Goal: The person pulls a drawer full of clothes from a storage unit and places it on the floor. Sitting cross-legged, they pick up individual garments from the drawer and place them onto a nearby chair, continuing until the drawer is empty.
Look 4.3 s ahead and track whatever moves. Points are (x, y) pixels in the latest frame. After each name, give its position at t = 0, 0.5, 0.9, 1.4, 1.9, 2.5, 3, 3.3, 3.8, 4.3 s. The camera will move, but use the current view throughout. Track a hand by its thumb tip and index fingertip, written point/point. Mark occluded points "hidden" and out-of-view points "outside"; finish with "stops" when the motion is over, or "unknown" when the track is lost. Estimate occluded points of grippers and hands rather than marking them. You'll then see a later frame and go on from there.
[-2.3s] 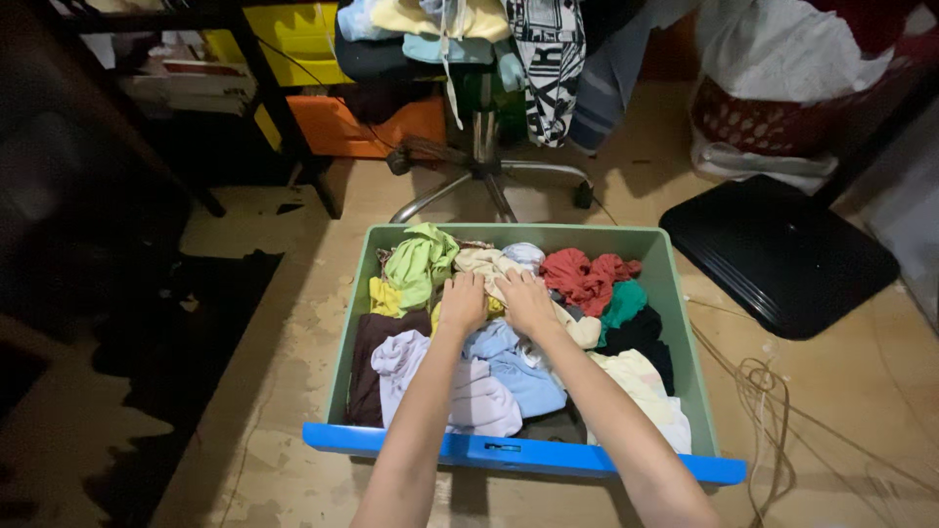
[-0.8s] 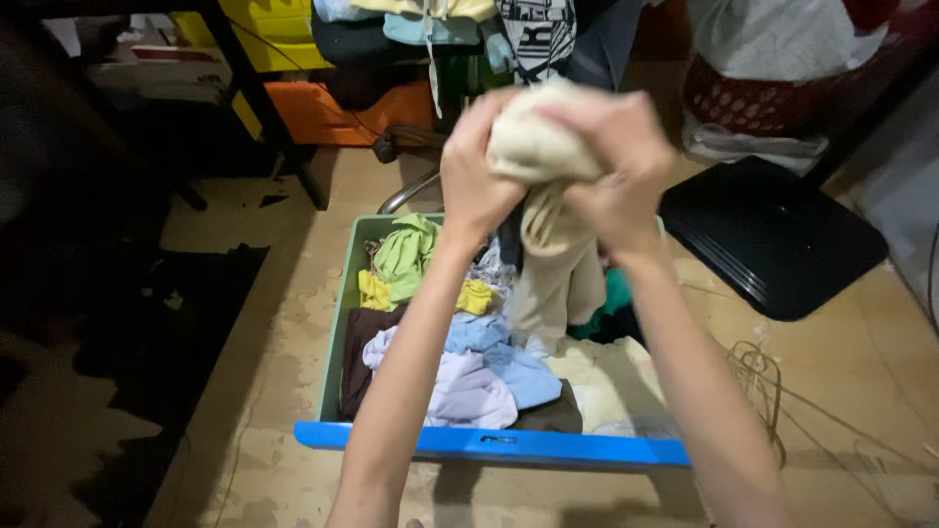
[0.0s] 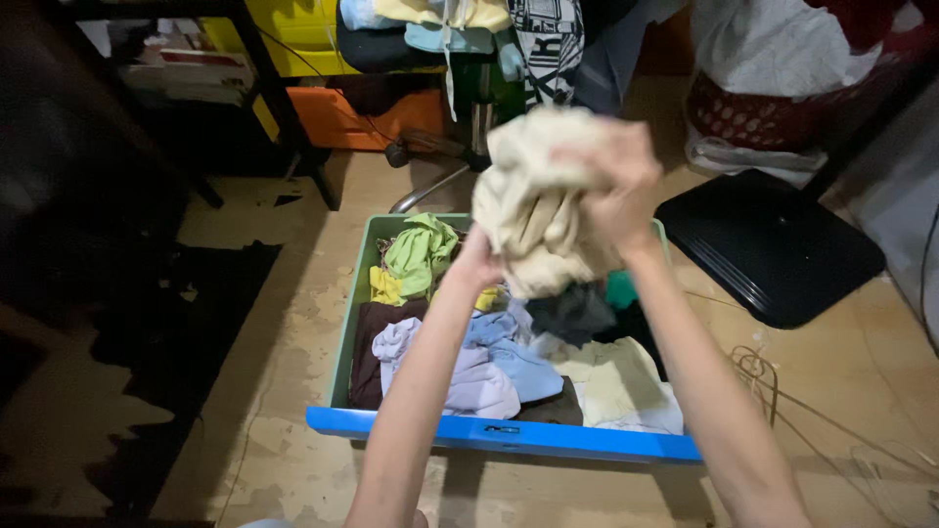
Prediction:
cream garment bunched with dark gray cloth: (546, 205) (494, 180) outside outside outside outside hidden hidden hidden hidden
left hand: (490, 198)/(532, 204) (470, 166)/(502, 173) (559, 58)/(540, 10) outside outside (480, 27)/outside (499, 217)/(489, 175) (500, 333)/(491, 299) (502, 323)/(493, 293) (498, 321)/(491, 293)
right hand: (573, 170)/(557, 146) (513, 217)/(492, 194) (561, 65)/(559, 35) outside outside outside (513, 202)/(515, 157) (501, 337)/(501, 304) stops

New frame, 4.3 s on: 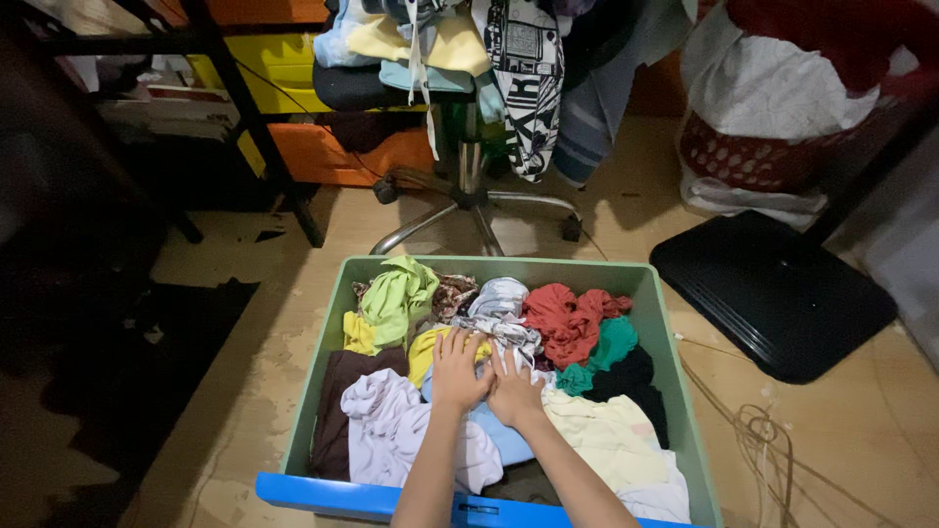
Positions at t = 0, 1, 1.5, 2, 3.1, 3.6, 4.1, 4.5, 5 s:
yellow garment: (428, 349) (426, 333) (405, 295) (445, 305) (476, 305) (465, 309) (438, 297) (422, 252) (498, 201)
pale blue-gray garment: (499, 299) (499, 299) (502, 300) (500, 302) (513, 327) (508, 307) (493, 270) (543, 184) (624, 196)
left hand: (489, 365)/(482, 335) (456, 295)/(453, 318) (454, 224)/(458, 258) (471, 296)/(449, 265) (488, 290)/(467, 258) (479, 312)/(464, 267) (463, 250)/(457, 216) (501, 161)/(503, 109) (453, 211)/(424, 138)
right hand: (489, 378)/(492, 343) (490, 379)/(473, 337) (491, 339)/(497, 293) (497, 321)/(519, 285) (498, 307)/(508, 287) (505, 286)/(501, 284) (471, 238)/(476, 220) (527, 136)/(528, 124) (622, 125)/(614, 115)

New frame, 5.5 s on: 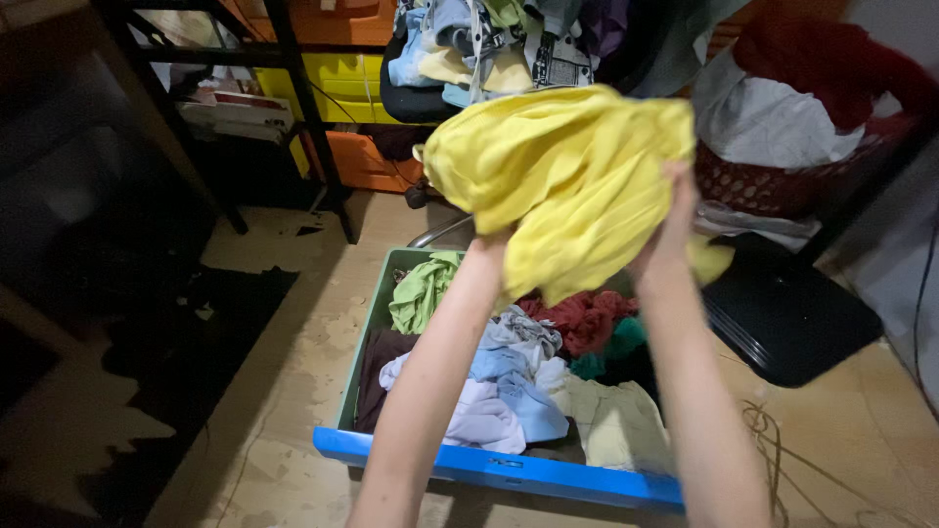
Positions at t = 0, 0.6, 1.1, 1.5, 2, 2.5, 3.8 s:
yellow garment: (565, 183) (568, 136) outside outside outside outside outside
left hand: (544, 158)/(538, 136) (510, 131)/(485, 94) unknown
right hand: (672, 154)/(638, 127) (655, 140)/(628, 101) outside outside outside outside (550, 150)/(599, 87)

